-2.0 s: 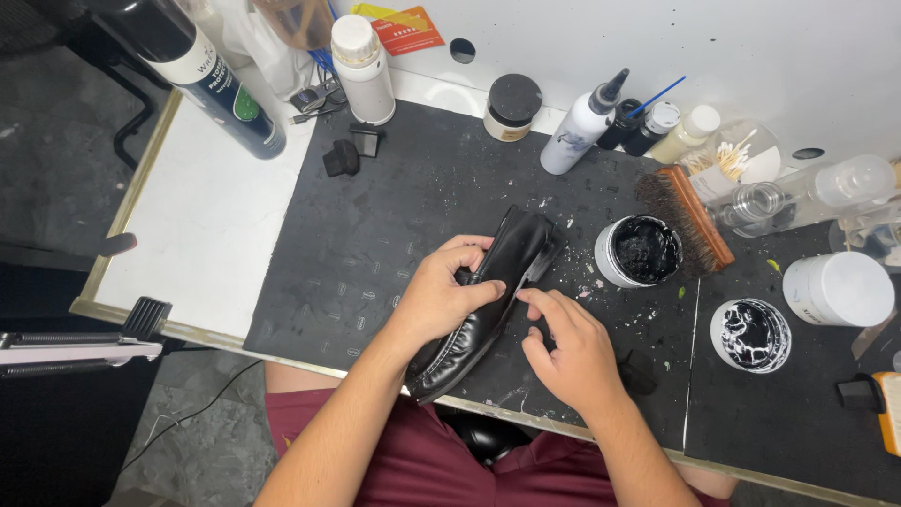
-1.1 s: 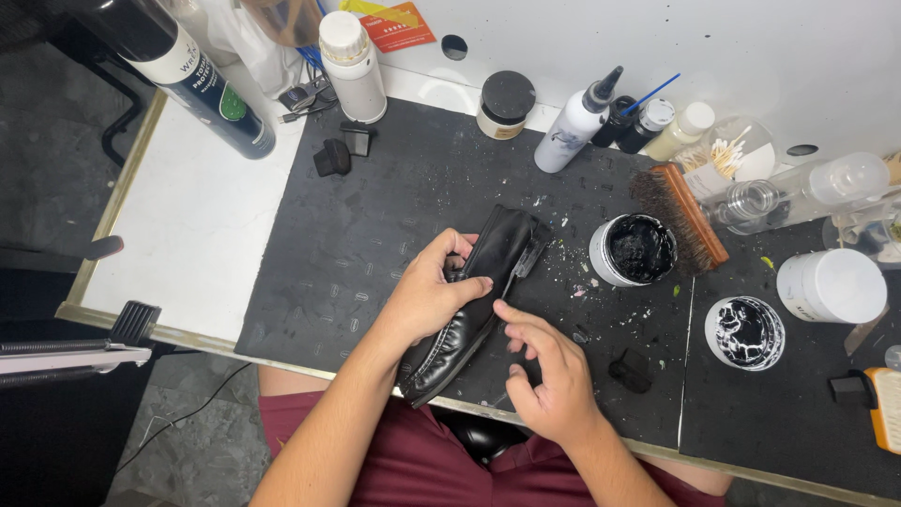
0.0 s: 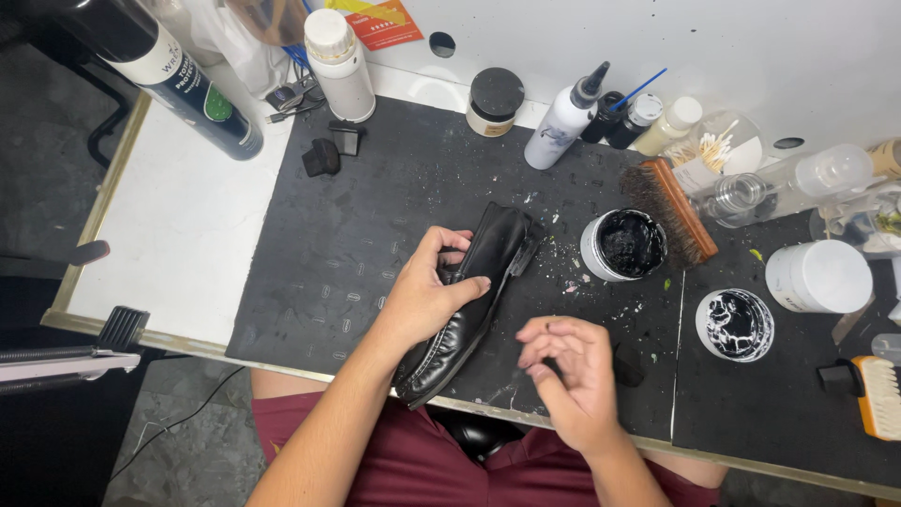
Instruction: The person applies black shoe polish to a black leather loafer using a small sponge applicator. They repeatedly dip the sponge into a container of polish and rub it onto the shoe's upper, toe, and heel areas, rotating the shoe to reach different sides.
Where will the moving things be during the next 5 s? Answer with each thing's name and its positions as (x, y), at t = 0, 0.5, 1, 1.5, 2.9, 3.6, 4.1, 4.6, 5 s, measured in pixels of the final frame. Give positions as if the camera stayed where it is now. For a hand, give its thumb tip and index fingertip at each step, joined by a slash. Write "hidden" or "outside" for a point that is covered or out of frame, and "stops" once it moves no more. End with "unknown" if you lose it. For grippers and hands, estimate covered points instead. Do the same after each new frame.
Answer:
black leather loafer: (466, 306) (486, 310) (481, 329) (481, 329) (480, 299) stops
black sponge applicator: (626, 365) (635, 361) (673, 320) (688, 276) (641, 246) (532, 342) (520, 348) (524, 348) (529, 332)
left hand: (486, 282)/(464, 249) (493, 288)/(457, 234) outside/(556, 503) outside/(585, 490) (477, 288)/(443, 246) (490, 306)/(475, 239) stops
right hand: (535, 369)/(554, 326) (620, 374)/(638, 351) (656, 339)/(685, 322) (711, 283)/(715, 268) (632, 253)/(641, 232) (536, 351)/(544, 329) (521, 358)/(533, 336) (520, 358)/(534, 339) (532, 339)/(540, 314)

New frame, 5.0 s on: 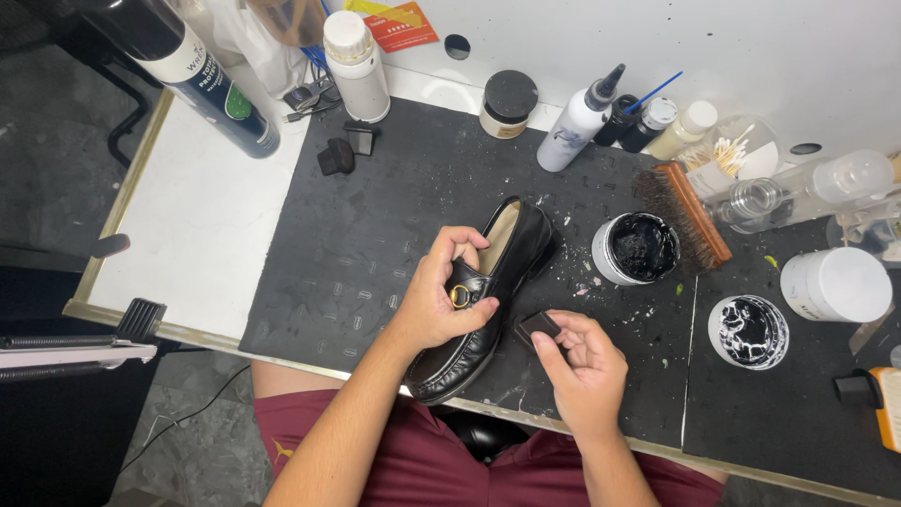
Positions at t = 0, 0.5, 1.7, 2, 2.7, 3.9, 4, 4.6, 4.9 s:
black sponge applicator: (535, 331) (531, 335) (519, 363) (502, 384) (527, 358) (636, 329) (648, 316) (639, 246) (643, 245)
left hand: (493, 304)/(481, 241) (495, 305)/(481, 243) (495, 303)/(483, 240) (494, 300)/(482, 239) (496, 303)/(484, 240) (501, 313)/(445, 260) (500, 306)/(451, 254) (497, 310)/(460, 254) (499, 312)/(465, 254)
right hand: (538, 338)/(546, 314) (529, 347)/(540, 326) (514, 371)/(533, 357) (506, 385)/(524, 368) (521, 365)/(540, 350) (653, 339)/(644, 312) (660, 328)/(661, 304) (638, 250)/(646, 231) (640, 254)/(651, 235)

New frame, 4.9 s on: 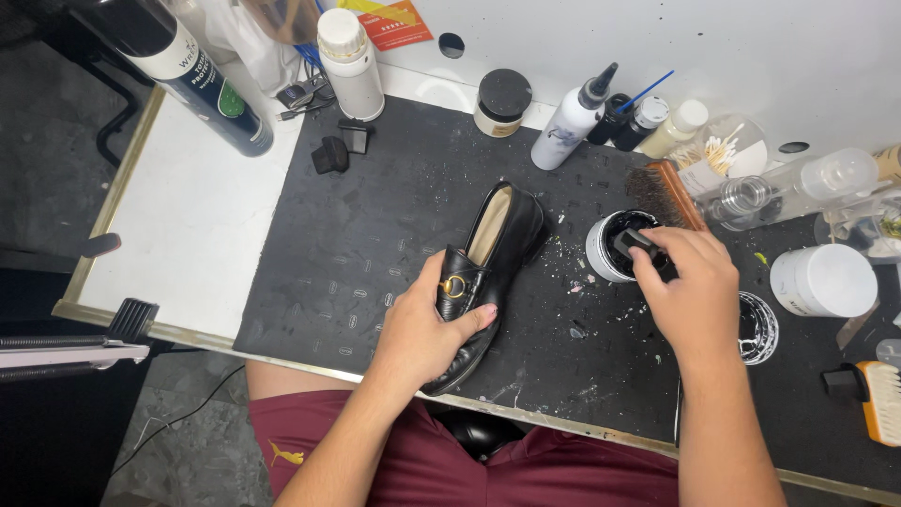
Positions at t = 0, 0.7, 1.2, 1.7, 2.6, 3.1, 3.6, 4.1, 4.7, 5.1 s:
black sponge applicator: (636, 245) (528, 341) (519, 363) (505, 380) (644, 244) (562, 317) (525, 330) (523, 334) (484, 387) (490, 391)
right hand: (634, 254)/(645, 235) (531, 353)/(541, 335) (517, 371)/(528, 351) (502, 386)/(515, 373) (640, 247)/(651, 230) (566, 330)/(569, 304) (528, 340)/(535, 322) (524, 342)/(536, 326) (483, 388)/(500, 377) (490, 396)/(506, 386)

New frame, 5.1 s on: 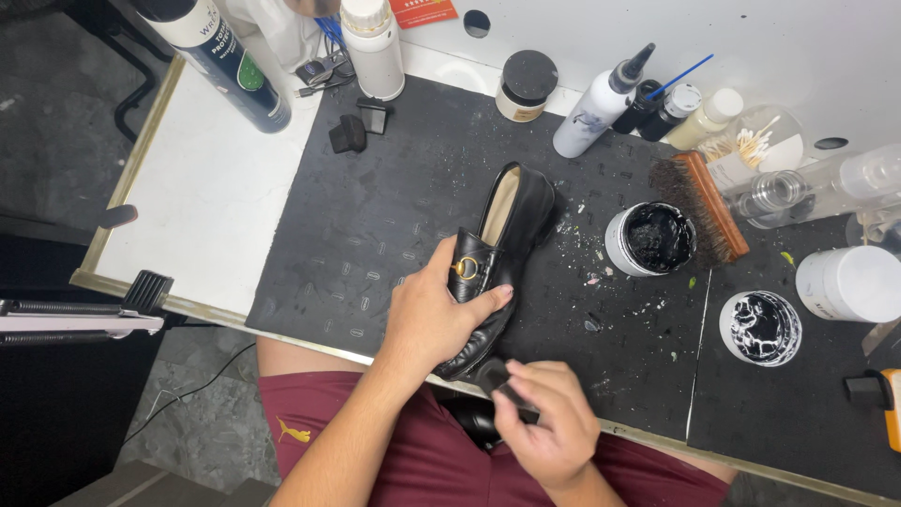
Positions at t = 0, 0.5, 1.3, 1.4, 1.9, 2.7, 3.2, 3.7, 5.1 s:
black leather loafer: (490, 269) (495, 256) (453, 278) (452, 274) (454, 266) (458, 255) (458, 254) (459, 254) (466, 253)
black sponge applicator: (503, 383) (695, 293) (658, 235) (657, 236) (591, 338) (542, 330) (541, 361) (549, 350) (552, 340)
left hand: (509, 294)/(471, 246) (521, 295)/(457, 223) (472, 388)/(478, 348) (480, 381)/(485, 348) (479, 232)/(452, 202) (462, 228)/(421, 216) (463, 227)/(422, 220) (466, 228)/(423, 221) (479, 223)/(439, 214)
right hand: (502, 388)/(519, 379) (693, 303)/(716, 291) (657, 244)/(667, 229) (659, 242)/(671, 232) (596, 354)/(611, 331) (546, 341)/(550, 320) (540, 364)/(545, 343) (543, 358)/(549, 340) (548, 349)/(557, 332)

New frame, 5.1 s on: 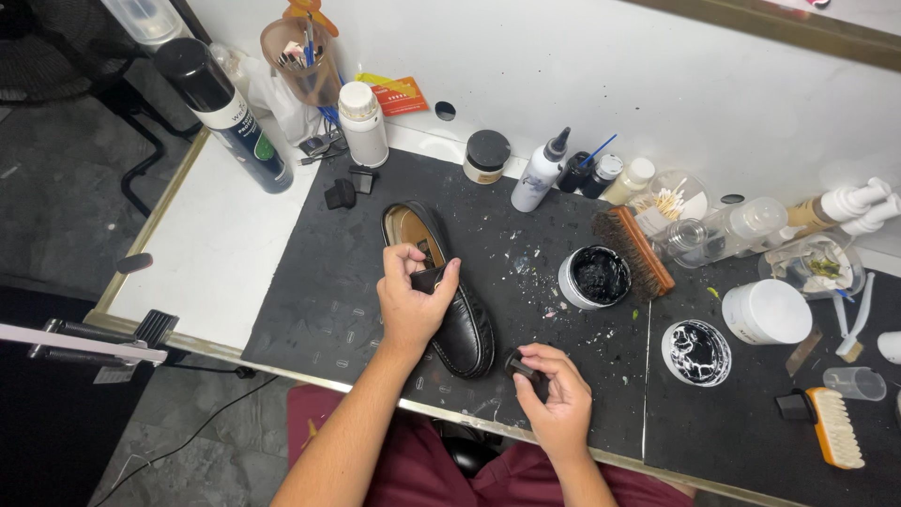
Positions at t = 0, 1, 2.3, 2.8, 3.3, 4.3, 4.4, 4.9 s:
black sponge applicator: (522, 369) (515, 377) (618, 328) (609, 278) (570, 337) (584, 330) (623, 299) (606, 278)
left hand: (452, 264)/(417, 256) (457, 262)/(422, 257) (470, 271)/(420, 242) (472, 299)/(451, 252) (471, 263)/(428, 225) (469, 263)/(424, 226) stops
right hand: (520, 378)/(526, 361) (511, 383)/(518, 370) (609, 331)/(623, 318) (610, 283)/(614, 267) (567, 350)/(573, 329) (581, 334)/(593, 317) (612, 303)/(623, 289) (606, 284)/(613, 270)

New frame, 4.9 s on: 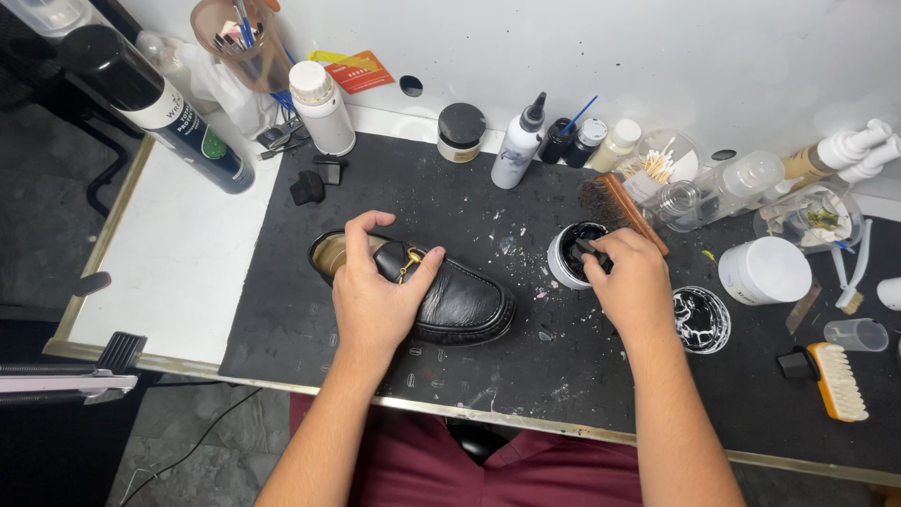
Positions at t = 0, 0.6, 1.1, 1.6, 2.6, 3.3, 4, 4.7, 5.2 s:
black leather loafer: (415, 289) (414, 286) (412, 286) (411, 287) (412, 288) (405, 307) (385, 315) stops
black sponge applicator: (587, 252) (538, 325) (531, 328) (544, 319) (515, 347) (567, 334) (594, 257) (512, 342) (511, 324)
left hand: (438, 253)/(385, 218) (436, 250)/(382, 216) (434, 249)/(380, 216) (435, 249)/(379, 216) (436, 250)/(380, 214) (438, 269)/(387, 230) (429, 278)/(387, 251) (432, 288)/(392, 246) (433, 285)/(390, 243)
right hand: (587, 258)/(594, 243) (537, 336)/(549, 318) (529, 341)/(540, 322) (539, 329)/(550, 311) (510, 355)/(525, 339) (563, 338)/(578, 323) (590, 263)/(600, 246) (509, 347)/(522, 339) (509, 335)/(513, 317)

